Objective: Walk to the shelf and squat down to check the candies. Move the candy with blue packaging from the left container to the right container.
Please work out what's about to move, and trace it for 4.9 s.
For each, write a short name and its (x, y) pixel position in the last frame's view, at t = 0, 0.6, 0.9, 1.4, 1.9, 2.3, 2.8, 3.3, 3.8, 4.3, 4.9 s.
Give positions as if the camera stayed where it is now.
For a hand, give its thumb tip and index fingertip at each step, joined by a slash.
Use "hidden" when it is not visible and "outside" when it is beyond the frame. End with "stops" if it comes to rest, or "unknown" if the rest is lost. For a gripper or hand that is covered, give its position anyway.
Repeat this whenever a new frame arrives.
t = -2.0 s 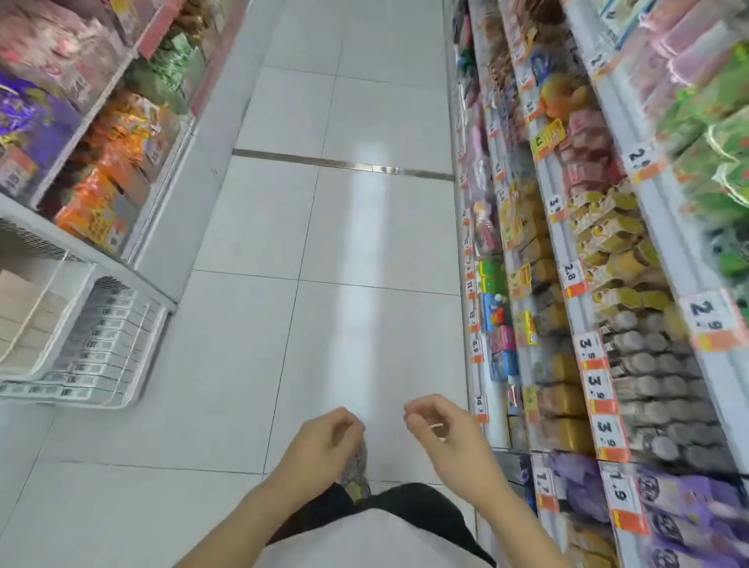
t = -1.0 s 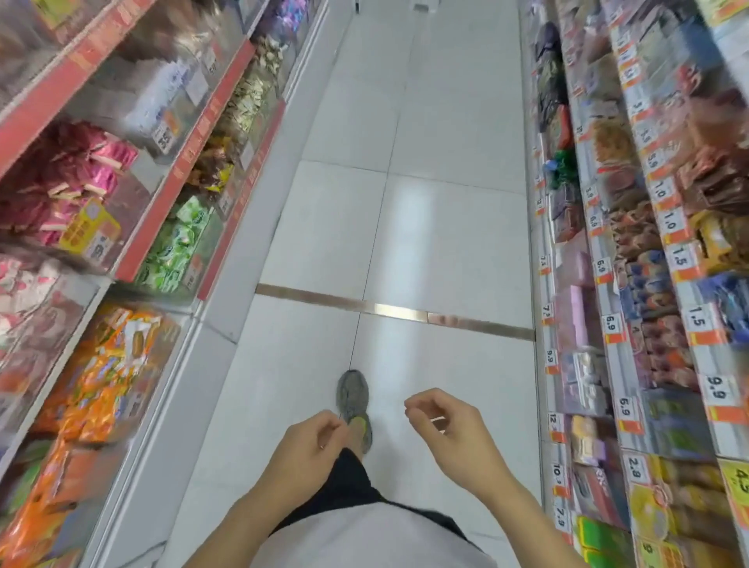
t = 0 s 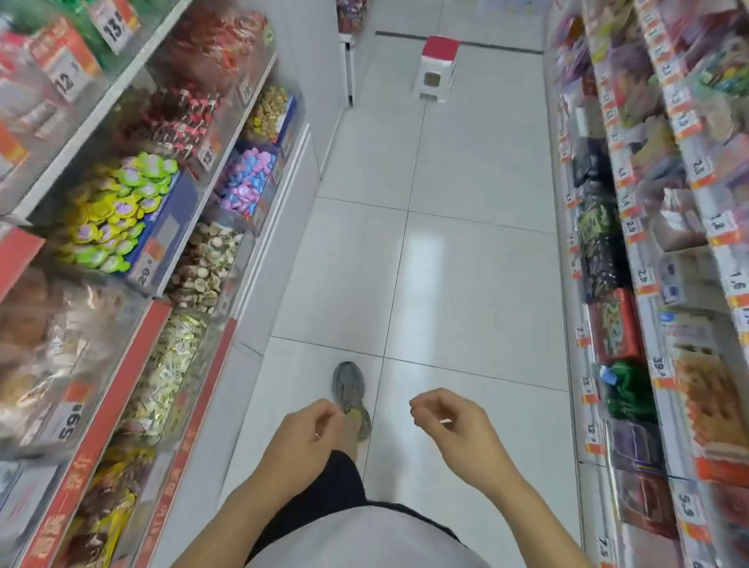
left hand: (342, 416)/(346, 430) (402, 80)/(405, 86) (407, 7)/(411, 10) outside outside outside outside outside outside outside outside
right hand: (419, 411)/(411, 413) (459, 82)/(454, 77) outside outside outside outside outside outside outside outside outside

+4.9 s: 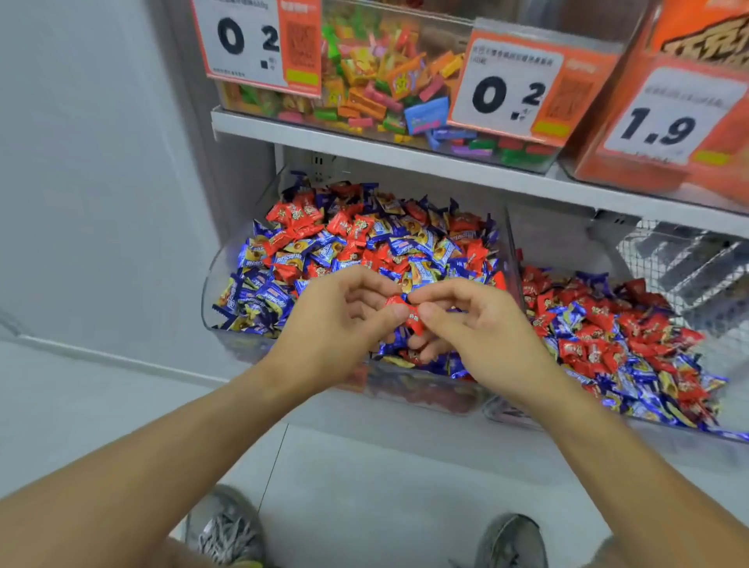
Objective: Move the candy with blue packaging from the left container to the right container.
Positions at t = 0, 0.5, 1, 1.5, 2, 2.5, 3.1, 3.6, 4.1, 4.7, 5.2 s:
red wrapped candy: (408, 315) (326, 368) (355, 338) (421, 313) hidden hidden hidden hidden hidden hidden hidden
blue wrapped candy: hidden hidden hidden (320, 285) (400, 340) (539, 431) (628, 408) hidden hidden hidden hidden
19.8 price tag: hidden (297, 374) (317, 378) (325, 372) stops
first handful of red candies: hidden hidden hidden hidden hidden hidden hidden hidden (561, 345) (587, 355) (593, 334)
second handful of red candies: hidden hidden hidden hidden hidden hidden hidden hidden (607, 355) (641, 342) (599, 326)
left hand: (404, 311)/(396, 295) (271, 332)/(274, 357) (270, 346)/(269, 371) (322, 293)/(323, 261) (399, 340)/(400, 321) (508, 439)/(513, 438) (542, 439)/(545, 455) (593, 369)/(602, 347) (564, 359)/(574, 351) (588, 386)/(586, 350) (615, 368)/(580, 331)
right hand: (416, 311)/(411, 303) (324, 376)/(334, 362) (355, 342)/(353, 330) (410, 305)/(420, 303) (413, 318)/(414, 306) (568, 432)/(563, 428) (657, 400)/(664, 402) (619, 386)/(627, 386) (596, 371)/(590, 324) (625, 340)/(633, 326) (579, 341)/(584, 310)

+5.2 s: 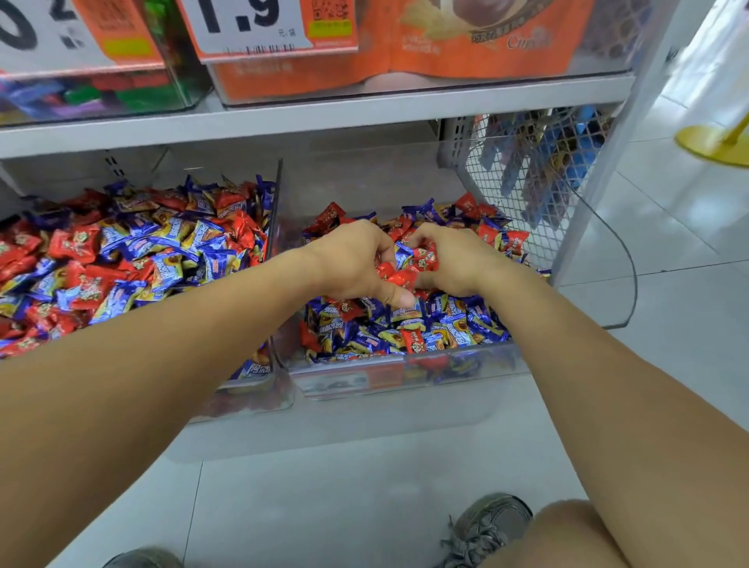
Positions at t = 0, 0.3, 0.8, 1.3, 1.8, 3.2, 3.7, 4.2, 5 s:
first handful of red candies: (391, 272) (388, 250) (413, 257) (170, 239) (77, 207) hidden hidden hidden hidden
second handful of red candies: (424, 258) (447, 250) (449, 265) (365, 210) (150, 178) hidden hidden hidden hidden
third handful of red candies: hidden hidden hidden hidden hidden hidden hidden (385, 369) (357, 248)
fourth handful of red candies: hidden hidden hidden hidden hidden hidden (411, 296) (453, 334) (404, 253)
left hand: (417, 302)/(382, 273) (408, 260)/(398, 258) (419, 272)/(405, 258) (212, 228)/(187, 232) (98, 197)/(98, 191) (333, 358)/(314, 317) unknown
right hand: (406, 281)/(408, 245) (432, 263)/(440, 251) (432, 280)/(444, 262) (340, 226)/(362, 210) (133, 206)/(164, 189) (412, 358)/(405, 333) (405, 307)/(409, 292) (448, 357)/(428, 346) (393, 261)/(397, 268)

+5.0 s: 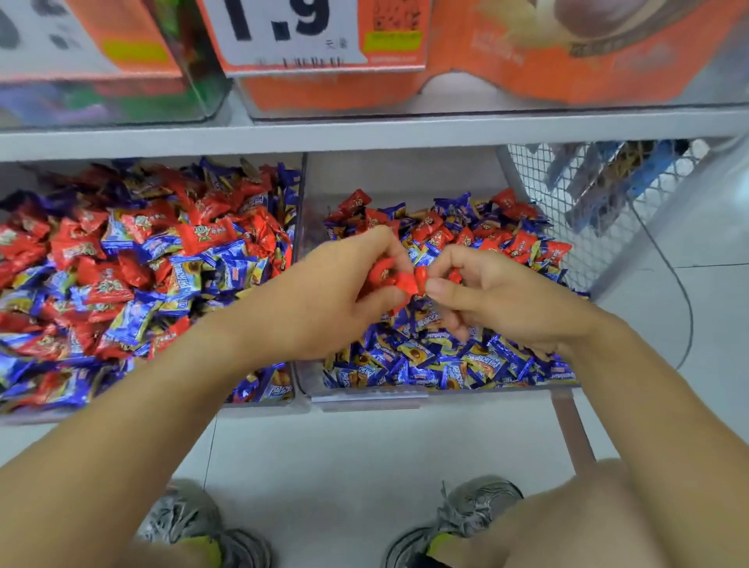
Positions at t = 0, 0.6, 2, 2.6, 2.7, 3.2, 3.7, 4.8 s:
third handful of red candies: (390, 279) (175, 216) hidden hidden hidden hidden hidden hidden
fourth handful of red candies: (438, 279) (230, 211) hidden hidden hidden hidden hidden hidden
fifth handful of red candies: hidden hidden (378, 258) (374, 261) (377, 266) (384, 245) (391, 244) (403, 250)
sixth handful of red candies: hidden hidden (455, 226) (446, 277) (448, 279) (495, 249) (465, 260) (449, 275)
left hand: (410, 289)/(413, 276) (192, 234)/(164, 187) (383, 273)/(390, 238) (363, 281)/(377, 252) (370, 275)/(378, 254) (396, 244)/(409, 236) (403, 265)/(396, 258) (419, 249)/(409, 250)
right hand: (425, 287)/(429, 293) (211, 240)/(227, 171) (447, 230)/(438, 225) (429, 318)/(436, 266) (436, 310)/(440, 273) (488, 262)/(471, 254) (440, 281)/(449, 265) (438, 291)/(439, 294)

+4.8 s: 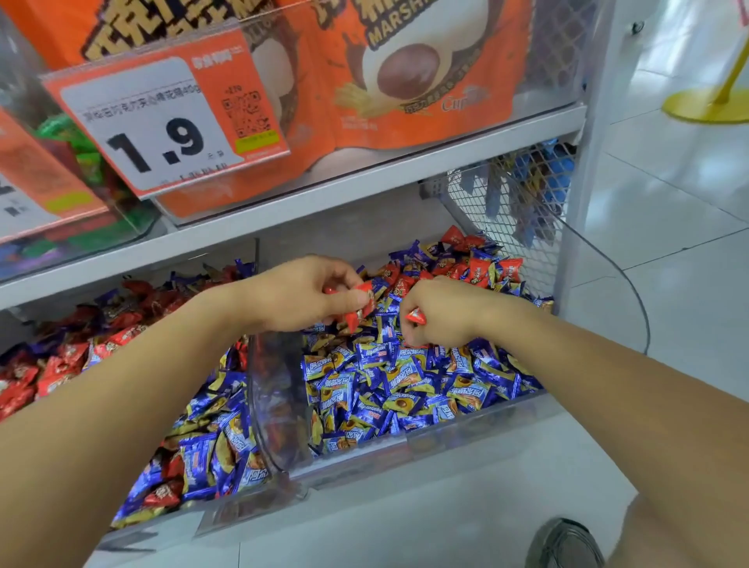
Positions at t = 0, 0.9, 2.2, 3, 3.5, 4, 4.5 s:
fifth handful of red candies: (357, 302) (130, 340) hidden hidden hidden hidden hidden
sixth handful of red candies: (415, 316) (166, 335) hidden hidden hidden hidden hidden
eighth handful of red candies: hidden hidden hidden (411, 283) (349, 296) (360, 296) (385, 277)
left hand: (369, 297)/(363, 301) (119, 325)/(122, 335) (357, 332)/(362, 274) (324, 304)/(326, 264) (333, 304)/(325, 294) (356, 320)/(349, 298) (330, 266)/(313, 283)
right hand: (410, 334)/(412, 337) (123, 351)/(142, 351) (439, 316)/(413, 274) (408, 296)/(407, 277) (352, 299)/(341, 275) (358, 295)/(351, 292) (385, 259)/(377, 279)

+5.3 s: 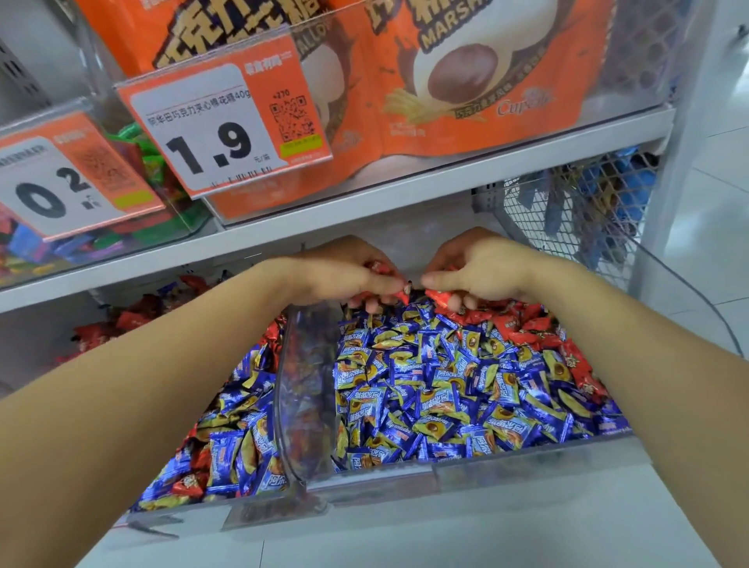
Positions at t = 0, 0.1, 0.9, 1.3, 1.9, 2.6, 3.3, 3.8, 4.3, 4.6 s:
seventh handful of red candies: (380, 281) (381, 290) (404, 326) (418, 282) (451, 305) (444, 290) (430, 293) (323, 307) (89, 328) (111, 344)
eighth handful of red candies: (440, 295) (433, 282) (454, 304) (484, 277) (482, 297) (491, 290) (482, 294) (382, 312) (167, 311) (145, 337)
left hand: (404, 285)/(399, 294) (402, 274)/(409, 291) (408, 339)/(418, 341) (437, 280)/(437, 291) (468, 330)/(457, 298) (465, 301)/(452, 297) (458, 307)/(443, 303) (332, 279)/(326, 290) (104, 319)/(88, 319) (127, 345)/(113, 320)
right hand: (421, 282)/(426, 284) (429, 274)/(424, 273) (442, 334)/(432, 288) (476, 290)/(473, 271) (466, 321)/(460, 284) (488, 301)/(493, 285) (477, 312)/(483, 295) (358, 300)/(349, 290) (140, 331)/(149, 308) (151, 354)/(147, 336)

